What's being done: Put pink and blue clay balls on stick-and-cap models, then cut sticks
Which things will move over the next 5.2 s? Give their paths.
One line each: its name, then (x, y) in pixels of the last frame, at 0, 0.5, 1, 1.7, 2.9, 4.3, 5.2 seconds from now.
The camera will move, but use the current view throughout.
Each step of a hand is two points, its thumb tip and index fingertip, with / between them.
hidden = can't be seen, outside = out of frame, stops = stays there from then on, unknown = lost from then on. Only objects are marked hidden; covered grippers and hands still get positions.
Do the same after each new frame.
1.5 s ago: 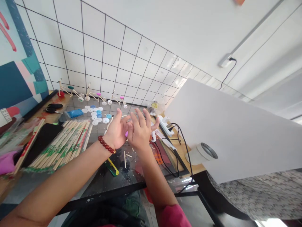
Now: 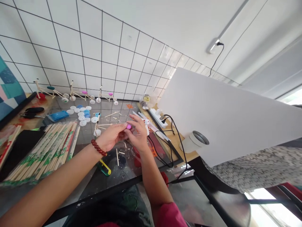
left hand: (128, 123)/(130, 127) (131, 127)/(129, 129) (128, 122)/(128, 127) (132, 130)/(128, 129) (127, 124)/(129, 127) (127, 118)/(126, 125) (131, 127)/(128, 127)

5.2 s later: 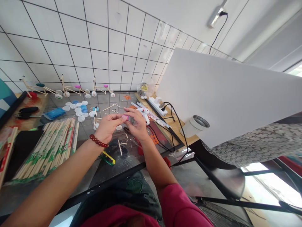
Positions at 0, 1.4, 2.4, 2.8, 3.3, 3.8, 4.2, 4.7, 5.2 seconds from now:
small pink clay ball: (126, 118) (132, 161) (113, 128) (115, 129) (114, 132) (113, 135) (112, 136) (113, 136) (114, 133)
left hand: (130, 117)/(127, 117) (120, 133)/(119, 132) (112, 127)/(113, 129) (112, 129)/(113, 125) (113, 131)/(113, 128) (115, 135)/(115, 135) (114, 136)/(114, 136) (113, 134)/(116, 137) (112, 133)/(115, 134)
right hand: (124, 119)/(123, 115) (131, 166)/(130, 162) (108, 135)/(114, 126) (113, 134)/(116, 131) (114, 137)/(112, 130) (114, 139)/(110, 134) (113, 140)/(109, 135) (113, 141)/(111, 135) (113, 138)/(113, 132)

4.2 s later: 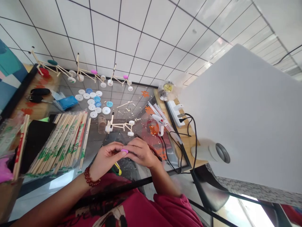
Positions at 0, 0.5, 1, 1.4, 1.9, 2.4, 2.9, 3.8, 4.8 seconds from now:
right hand: (125, 155)/(122, 149) (124, 155)/(123, 148) (125, 156)/(127, 147) (124, 159)/(125, 150) (124, 161)/(124, 150) (125, 156)/(124, 149) stops

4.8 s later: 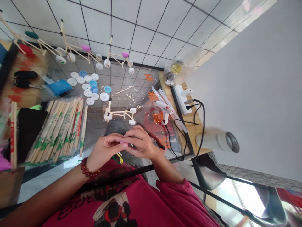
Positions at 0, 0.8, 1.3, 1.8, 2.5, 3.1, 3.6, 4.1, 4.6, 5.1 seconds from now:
left hand: (128, 144)/(128, 142) (125, 141)/(128, 140) (126, 143)/(128, 140) (125, 140)/(127, 138) (126, 142)/(127, 138) (128, 147)/(128, 144) (128, 149)/(129, 146) (119, 133)/(123, 137) (124, 144)/(124, 140) (126, 142)/(127, 140)

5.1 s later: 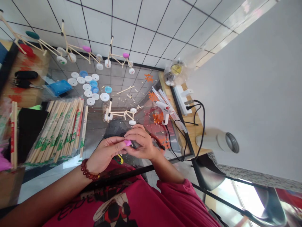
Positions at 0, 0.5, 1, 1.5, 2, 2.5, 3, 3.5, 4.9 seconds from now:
small pink clay ball: (127, 143) (124, 145) (125, 139) (126, 137) (124, 139) (124, 140) (125, 139) (124, 143) (121, 146)
left hand: (127, 142)/(128, 140) (129, 147)/(128, 144) (120, 134)/(124, 136) (124, 141)/(123, 134) (124, 143)/(125, 138) (121, 141)/(125, 139) (124, 146)/(126, 137) (126, 149)/(126, 141) (128, 151)/(126, 146)
right hand: (125, 145)/(125, 141) (124, 147)/(121, 143) (124, 142)/(124, 137) (124, 142)/(124, 134) (123, 143)/(123, 136) (123, 145)/(123, 138) (123, 144)/(124, 136) (123, 146)/(121, 140) (121, 148)/(118, 146)

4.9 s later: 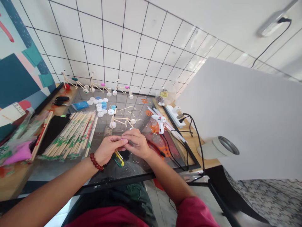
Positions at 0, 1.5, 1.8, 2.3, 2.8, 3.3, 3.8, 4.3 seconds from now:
small pink clay ball: (123, 139) (123, 134) (122, 131) (123, 132) (122, 132) (124, 133) (122, 132) (126, 133)
left hand: (129, 141)/(127, 142) (125, 134)/(126, 134) (122, 133)/(124, 131) (123, 133)/(124, 133) (123, 133)/(124, 132) (125, 135)/(126, 135) (124, 134)/(124, 132) (122, 131)/(124, 133)
right hand: (123, 143)/(120, 139) (123, 142)/(121, 129) (118, 148)/(123, 126) (123, 141)/(122, 130) (123, 142)/(122, 129) (126, 137)/(123, 130) (114, 152)/(124, 125) (125, 136)/(125, 130)

